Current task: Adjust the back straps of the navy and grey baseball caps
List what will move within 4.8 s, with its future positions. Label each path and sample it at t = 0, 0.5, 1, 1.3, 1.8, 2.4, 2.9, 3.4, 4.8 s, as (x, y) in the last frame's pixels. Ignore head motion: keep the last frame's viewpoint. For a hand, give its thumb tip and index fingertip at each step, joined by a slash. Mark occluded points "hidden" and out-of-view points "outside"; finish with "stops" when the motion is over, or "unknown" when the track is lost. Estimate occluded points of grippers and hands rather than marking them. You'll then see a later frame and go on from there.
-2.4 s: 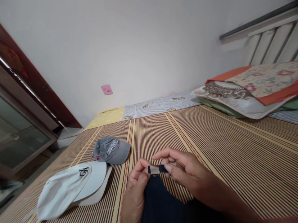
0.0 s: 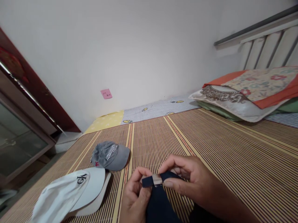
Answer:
navy baseball cap: (169, 209) (166, 211) (166, 211) (167, 212) (167, 209) (171, 204) (176, 205) (175, 205) (177, 199)
left hand: (154, 177)/(152, 181) (150, 178)/(148, 182) (153, 177)/(150, 181) (153, 179)/(152, 182) (139, 174)/(137, 180) (140, 176)/(138, 179) (139, 172)/(140, 177) (144, 177)/(141, 180) (147, 183)/(148, 179)
right hand: (164, 182)/(160, 177) (166, 179)/(161, 175) (162, 182)/(162, 177) (162, 181)/(161, 179) (169, 181)/(157, 175) (175, 155)/(166, 154) (176, 164)/(167, 159) (174, 163)/(168, 160) (173, 152)/(167, 151)

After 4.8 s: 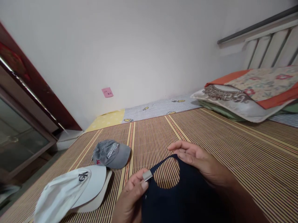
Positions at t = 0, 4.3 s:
navy baseball cap: (179, 198) (144, 169)
left hand: (149, 182)/(150, 178) (132, 164)/(139, 159)
right hand: (175, 151)/(169, 150) (157, 155)/(151, 155)

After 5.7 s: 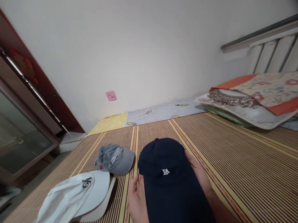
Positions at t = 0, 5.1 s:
navy baseball cap: (171, 181) (186, 179)
left hand: (142, 175)/(146, 166) (168, 178)/(168, 175)

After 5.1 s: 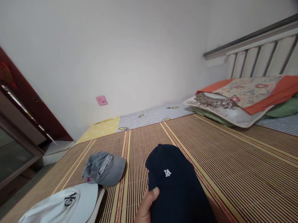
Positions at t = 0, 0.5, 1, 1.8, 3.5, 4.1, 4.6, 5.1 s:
navy baseball cap: (175, 185) (147, 180) (126, 174) (164, 137) (174, 134) stops
left hand: (157, 186)/(158, 182) (136, 180)/(136, 172) (122, 178)/(120, 168) (173, 187)/(170, 185) (195, 208)/(185, 188) stops

